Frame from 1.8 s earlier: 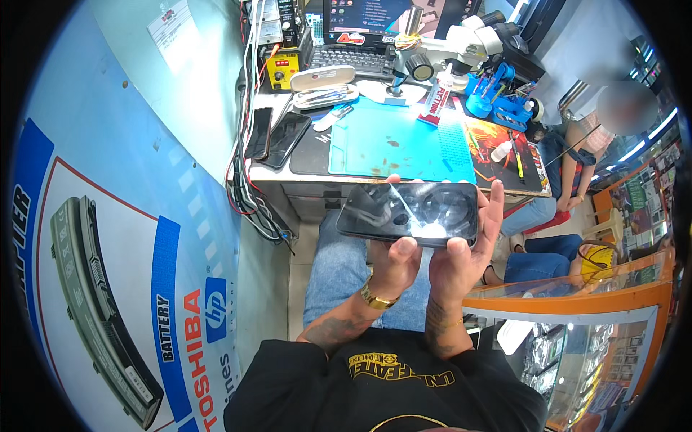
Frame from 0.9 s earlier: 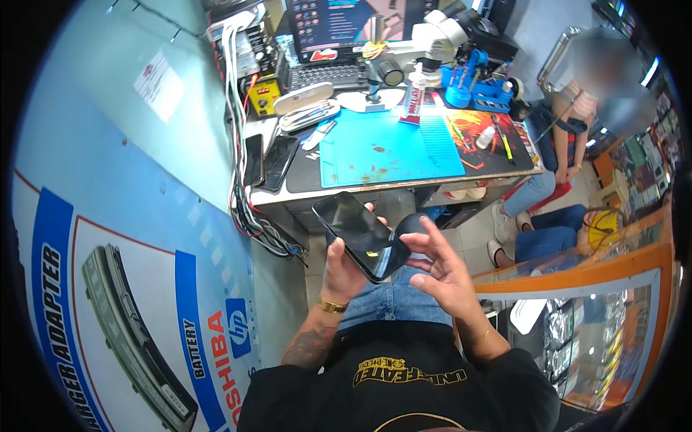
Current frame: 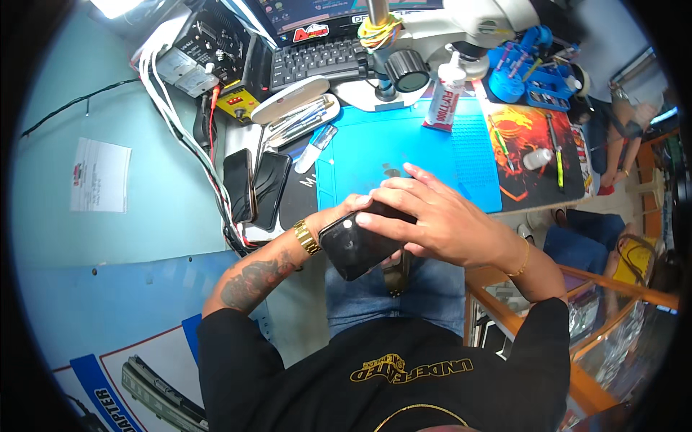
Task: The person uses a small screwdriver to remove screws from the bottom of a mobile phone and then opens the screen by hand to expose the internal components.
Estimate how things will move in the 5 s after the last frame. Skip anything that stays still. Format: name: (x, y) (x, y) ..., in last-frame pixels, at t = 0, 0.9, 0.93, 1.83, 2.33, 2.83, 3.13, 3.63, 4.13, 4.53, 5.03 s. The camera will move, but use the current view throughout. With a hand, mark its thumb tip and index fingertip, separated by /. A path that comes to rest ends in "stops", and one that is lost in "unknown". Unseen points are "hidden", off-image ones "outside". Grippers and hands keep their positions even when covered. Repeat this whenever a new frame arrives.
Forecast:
black smartphone with loose screen: (370, 235) (373, 199) (375, 199) (382, 196) stops
small clear needle-tip bottle: (537, 159) (537, 159) (537, 159) (537, 159) (537, 159) (536, 156) (498, 172) (469, 164) (468, 164) (466, 158) (485, 167)
left hand: (364, 185)/(406, 227) (371, 221)/(369, 166) (371, 220)/(369, 167) (367, 224)/(367, 173) (368, 217)/(367, 169) (375, 219)/(374, 167) (371, 224)/(370, 173) stops
right hand: (411, 248)/(359, 218) (404, 210)/(379, 153) (406, 208)/(387, 150) (498, 150)/(496, 136) (523, 174)/(535, 163) (529, 157)/(543, 148) (491, 181)/(496, 155) (470, 173)/(455, 157) (468, 174)/(452, 158) (469, 171)/(453, 154) (482, 175)/(483, 148)

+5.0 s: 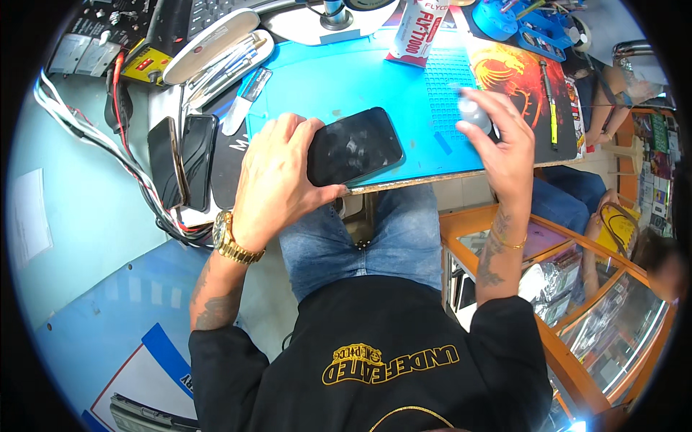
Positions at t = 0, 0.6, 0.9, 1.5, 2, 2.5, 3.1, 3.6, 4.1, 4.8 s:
black smartphone with loose screen: (342, 151) (341, 142) (339, 143) (340, 143) (341, 145) (351, 130) (340, 135) (333, 142) stops
small clear needle-tip bottle: (475, 116) (465, 139) (462, 137) (462, 137) (461, 141) (441, 150) (543, 104) (524, 101) (523, 103) (467, 117)
left hand: (329, 185)/(320, 125) (333, 179)/(319, 119) (331, 177)/(318, 119) (331, 178)/(317, 118) (337, 174)/(317, 117) (398, 139)/(353, 124) (338, 168)/(315, 114) (331, 173)/(315, 113) stops
right hand: (469, 124)/(472, 92) (459, 148)/(446, 129) (457, 145)/(441, 128) (459, 147)/(441, 128) (457, 147)/(450, 124) (432, 162)/(441, 115) (534, 102)/(549, 88) (519, 100)/(531, 87) (517, 104)/(530, 89) (463, 125)/(452, 102)

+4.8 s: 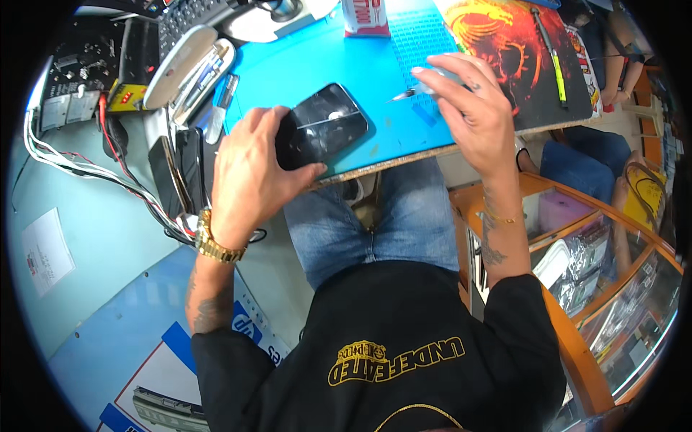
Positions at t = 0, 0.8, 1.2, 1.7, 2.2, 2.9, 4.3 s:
small clear needle-tip bottle: (444, 81) (424, 87) (424, 88) (536, 42) (525, 24) (519, 25) (519, 25)
green and yellow pry tool: (455, 40) (455, 40) (455, 40) (455, 40) (455, 40) (469, 50) (368, 93)
left hand: (307, 167)/(283, 111) (306, 163)/(284, 108) (308, 164)/(285, 108) (316, 165)/(286, 113) (323, 158)/(291, 115) (320, 167)/(288, 116) (318, 171)/(288, 116)
right hand: (445, 92)/(423, 68) (433, 96)/(401, 80) (434, 96)/(400, 79) (531, 42)/(545, 27) (500, 19)/(528, 7) (467, 61)/(478, 64) (361, 97)/(373, 87)

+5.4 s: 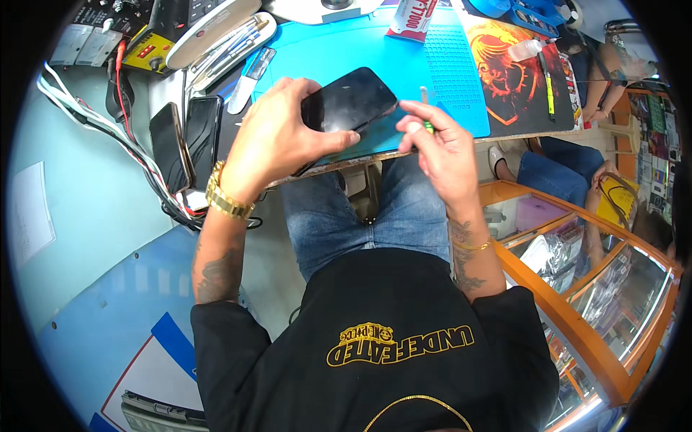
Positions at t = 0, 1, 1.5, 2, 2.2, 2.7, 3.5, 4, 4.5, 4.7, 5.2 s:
black smartphone with loose screen: (336, 111) (341, 121) (340, 122) stops
green and yellow pry tool: (428, 126) (432, 134) (436, 134) (438, 134) (439, 133) (424, 104) (404, 111) (424, 86) (417, 85) (396, 98) (415, 85)
left hand: (345, 140)/(311, 93) (339, 150)/(323, 97) (337, 153)/(324, 96) (337, 152)/(322, 99) (338, 154)/(322, 100) (338, 156)/(326, 101) (342, 159)/(329, 101) stops
right hand: (410, 125)/(401, 101) (415, 123)/(411, 106) (417, 123)/(411, 106) (417, 123)/(409, 103) (416, 121)/(411, 101) (396, 100)/(400, 93) (385, 100)/(392, 95) (396, 81)/(395, 84) (391, 84)/(395, 88) (379, 91)/(388, 92) (391, 83)/(393, 87)

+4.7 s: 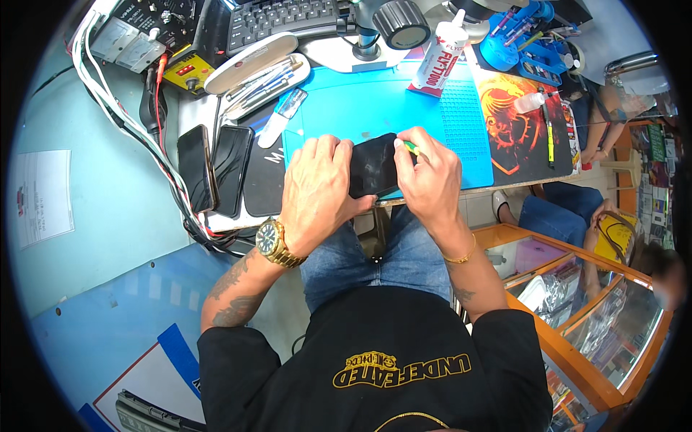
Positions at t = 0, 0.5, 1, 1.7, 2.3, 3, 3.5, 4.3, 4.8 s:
green and yellow pry tool: (413, 149) (430, 137) (433, 135) (442, 157) (441, 184) (442, 188) (434, 199) (445, 186) (436, 189)
left hand: (363, 197)/(351, 148) (364, 198)/(350, 148) (361, 199)/(354, 145) (362, 203)/(351, 146) (355, 209)/(343, 151) (356, 206)/(344, 148) (360, 204)/(346, 148) (364, 202)/(351, 143) (369, 195)/(358, 142)
right hand: (399, 142)/(406, 143) (409, 135)/(410, 138) (411, 132)/(409, 139) (419, 149)/(417, 149) (419, 172)/(420, 167) (421, 176)/(420, 169) (416, 186)/(419, 177) (425, 174)/(423, 172) (417, 180)/(420, 173)

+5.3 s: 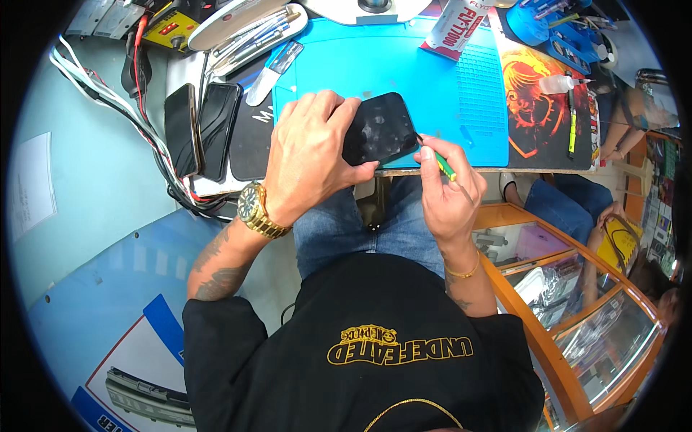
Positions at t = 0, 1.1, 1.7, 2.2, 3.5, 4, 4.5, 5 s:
black smartphone with loose screen: (361, 134) (359, 136) (359, 124) (348, 109) (366, 122) (360, 131) stops
green and yellow pry tool: (444, 167) (435, 161) (467, 126) (472, 106) (454, 153) (448, 159) (442, 163) (434, 161)
left hand: (362, 162)/(358, 103) (365, 167)/(357, 105) (366, 153)/(351, 96) (373, 116)/(349, 95) (367, 149)/(349, 94) (364, 160)/(344, 99) stops
right hand: (424, 150)/(426, 143) (420, 141)/(425, 140) (447, 112)/(435, 114) (469, 94)/(445, 81) (438, 145)/(442, 132) (430, 147)/(434, 137) (426, 148)/(432, 141) (421, 143)/(427, 134)

